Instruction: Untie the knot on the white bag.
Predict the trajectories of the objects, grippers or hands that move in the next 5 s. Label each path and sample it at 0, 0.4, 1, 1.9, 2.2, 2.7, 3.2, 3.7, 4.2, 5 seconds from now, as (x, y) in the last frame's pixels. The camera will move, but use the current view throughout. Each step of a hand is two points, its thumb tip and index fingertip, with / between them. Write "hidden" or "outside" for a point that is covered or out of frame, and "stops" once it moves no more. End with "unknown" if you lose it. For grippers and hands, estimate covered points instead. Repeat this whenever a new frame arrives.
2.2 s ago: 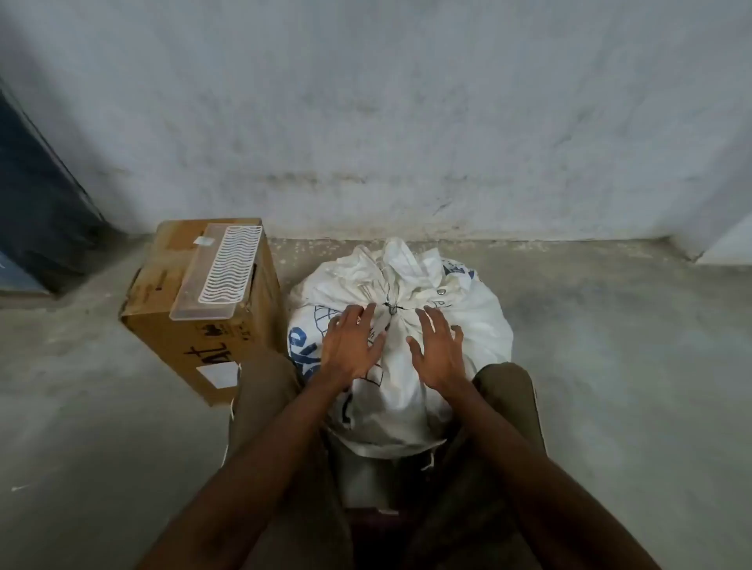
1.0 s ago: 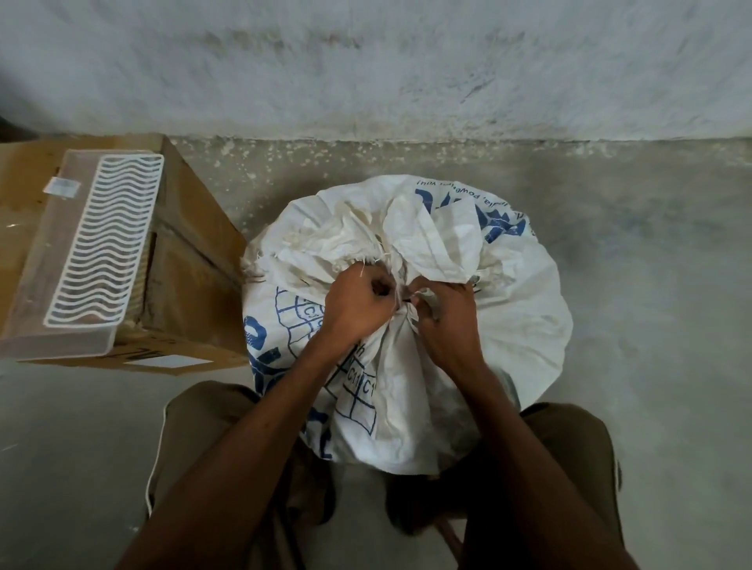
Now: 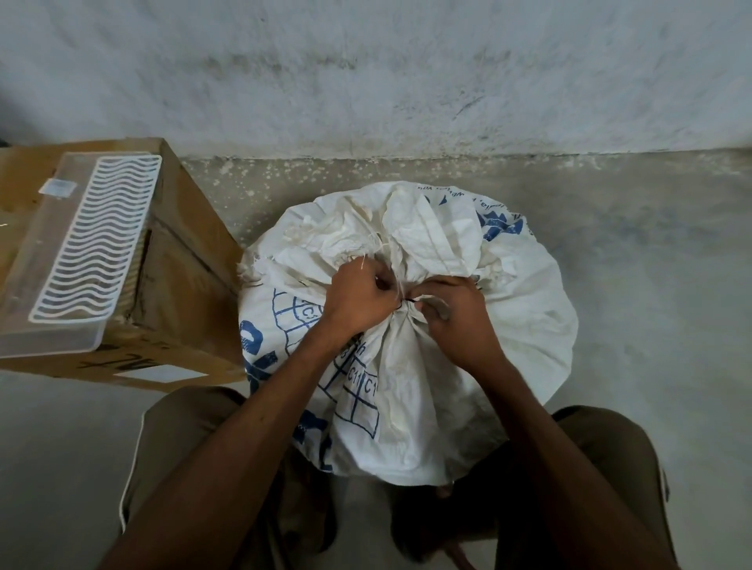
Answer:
thin black rope: (408, 300) (401, 300) (406, 301) (407, 301) (408, 301) (403, 301) (399, 302) (378, 289) (381, 293) (383, 292)
left hand: (398, 282)/(389, 298) (391, 285)/(386, 293) (405, 291)/(394, 303) (399, 292)/(391, 303) (405, 291)/(397, 293) (393, 295)/(383, 296) (381, 293)/(390, 294) (342, 273)/(341, 274) (364, 282)/(367, 295) (372, 282)/(371, 292)
right hand: (426, 309)/(411, 304) (423, 306)/(411, 298) (421, 309)/(410, 301) (421, 309)/(413, 300) (420, 308)/(415, 300) (422, 313)/(418, 300) (419, 310)/(416, 292) (413, 304)/(407, 299) (401, 300)/(397, 298) (404, 301)/(406, 296)

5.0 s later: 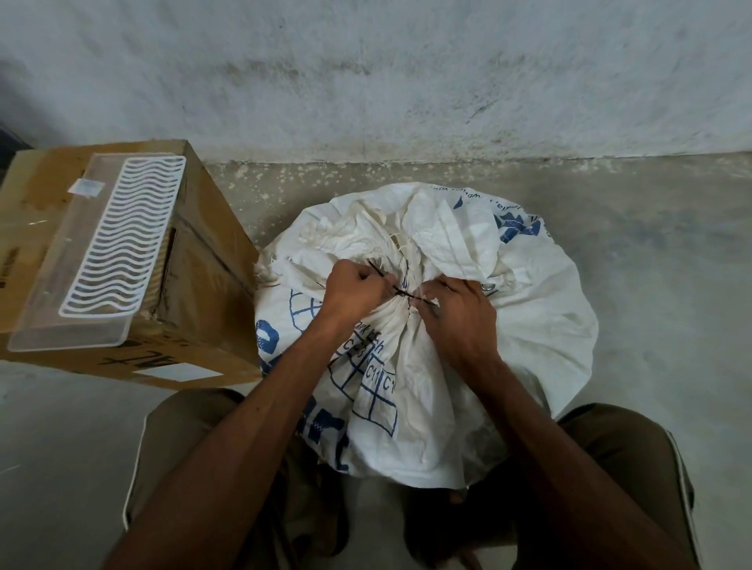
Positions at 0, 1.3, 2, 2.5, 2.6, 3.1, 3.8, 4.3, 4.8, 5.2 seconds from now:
thin black rope: (402, 291) (407, 296) (411, 292) (413, 293) (411, 292) (416, 288) (412, 288) (411, 287) (415, 286) (417, 291)
left hand: (390, 281)/(389, 291) (396, 299)/(392, 306) (398, 290)/(398, 294) (398, 292)/(403, 293) (397, 295)/(403, 297) (400, 288)/(404, 284) (400, 284)/(400, 286) (398, 289)/(401, 277) (377, 286)/(386, 281) (408, 304)/(394, 283)
right hand: (423, 301)/(424, 296) (421, 306)/(423, 304) (424, 305)/(426, 302) (425, 306)/(428, 302) (425, 307)/(426, 303) (425, 304)/(428, 302) (423, 304)/(427, 301) (423, 303)/(427, 301) (423, 298)/(437, 303) (431, 301)/(431, 300)

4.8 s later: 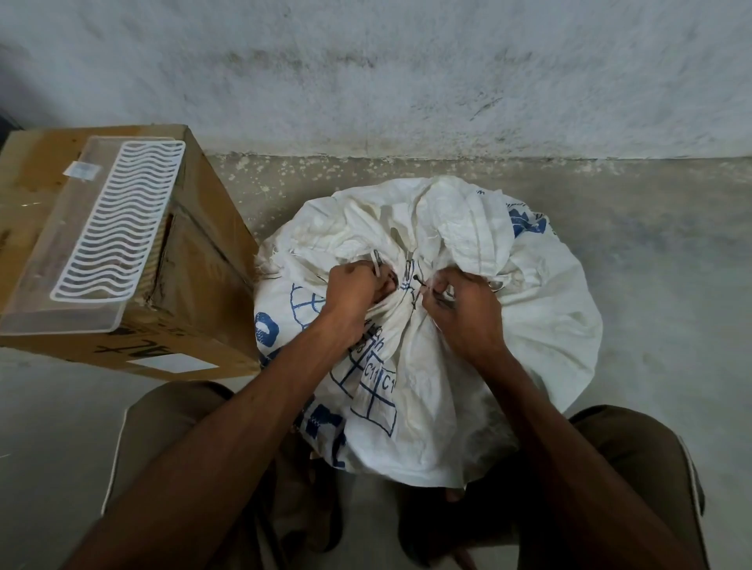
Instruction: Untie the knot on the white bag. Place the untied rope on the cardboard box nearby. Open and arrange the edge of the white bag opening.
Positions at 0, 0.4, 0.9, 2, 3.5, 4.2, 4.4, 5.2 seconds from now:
thin black rope: (417, 280) (419, 279) (446, 323) (438, 383) (142, 206) (105, 212) (83, 220) (91, 246)
left hand: (377, 279)/(388, 274) (409, 298)/(396, 276) (375, 360)/(372, 335) (402, 454)/(409, 437) (85, 245)/(97, 247) (64, 249)/(62, 239) (74, 278)/(75, 265) (372, 405)/(366, 404)
right hand: (425, 292)/(439, 297) (433, 295)/(433, 294) (456, 365)/(462, 364) (498, 395)/(501, 413) (99, 167)/(94, 170) (96, 185)/(99, 182) (137, 215)/(143, 216) (426, 383)/(428, 381)

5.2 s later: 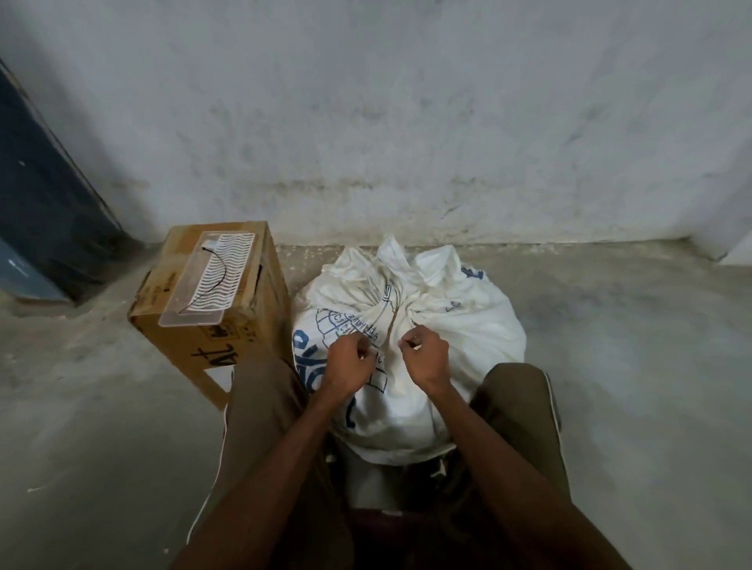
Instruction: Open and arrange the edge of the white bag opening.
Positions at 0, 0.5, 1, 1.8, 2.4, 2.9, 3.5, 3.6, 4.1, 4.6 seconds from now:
white woven sack with blue print: (405, 350) (405, 350) (409, 350) (405, 356) (407, 354) (405, 357) (402, 358) (404, 358) (411, 336) (415, 338)
left hand: (372, 351)/(369, 352) (380, 318)/(381, 311) (387, 318)/(383, 303) (379, 321)/(370, 304) (381, 317)/(379, 307) (369, 274)/(378, 277) (400, 246)/(378, 256) (389, 253)/(361, 250) (430, 189)/(476, 159) (432, 190)/(444, 195)
right hand: (403, 346)/(403, 344) (408, 321)/(405, 317) (404, 317)/(403, 311) (408, 329)/(411, 321) (419, 312)/(438, 322) (434, 308)/(439, 290) (448, 223)/(451, 225) (450, 205)/(449, 209) (450, 174)/(432, 185) (538, 145)/(512, 213)

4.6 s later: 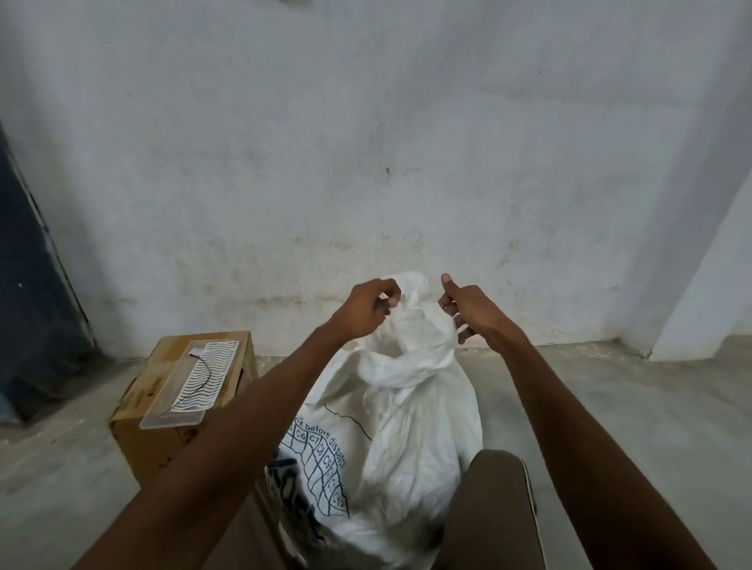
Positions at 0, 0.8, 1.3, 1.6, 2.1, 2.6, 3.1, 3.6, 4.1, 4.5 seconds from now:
white woven sack with blue print: (382, 429) (389, 400) (384, 403) (385, 400) (378, 405) (379, 400) (373, 394) (367, 394) stops
left hand: (384, 301)/(392, 303) (376, 325)/(369, 324) (393, 307)/(384, 290) (371, 329)/(346, 346) (361, 329)/(359, 310) (343, 299)/(336, 298) (357, 285)/(352, 278) (330, 273)/(331, 275) (327, 283)/(335, 291) (352, 287)/(345, 294)
right hand: (445, 272)/(438, 315) (423, 281)/(420, 272) (409, 282)/(408, 281) (439, 270)/(438, 269) (398, 285)/(395, 283) (435, 279)/(434, 271) (386, 280)/(385, 270) (378, 287)/(389, 283) (402, 278)/(397, 286) (373, 285)/(381, 282)

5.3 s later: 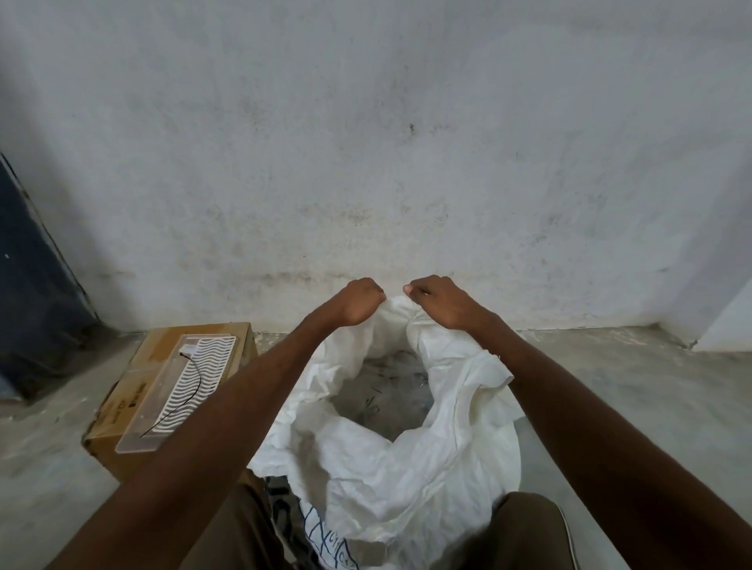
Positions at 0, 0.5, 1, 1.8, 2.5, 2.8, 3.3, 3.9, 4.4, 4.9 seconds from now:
white woven sack with blue print: (394, 437) (395, 434) (394, 415) (406, 431) (414, 426) (417, 430) (418, 422) (429, 422) (425, 433) (417, 442)
left hand: (371, 297)/(365, 310) (394, 306)/(392, 314) (378, 286)/(386, 293) (403, 301)/(399, 312) (441, 303)/(438, 314) (435, 302)/(428, 313) (459, 300)/(460, 311) (502, 301)/(500, 312) (524, 317)/(530, 309) (518, 304)/(504, 321)
right hand: (406, 288)/(425, 306) (410, 294)/(433, 318) (433, 290)/(435, 284) (434, 291)/(453, 306) (462, 292)/(474, 314) (482, 304)/(501, 321) (480, 311)/(496, 307) (530, 291)/(519, 322) (545, 303)/(534, 332) (543, 316)/(549, 333)

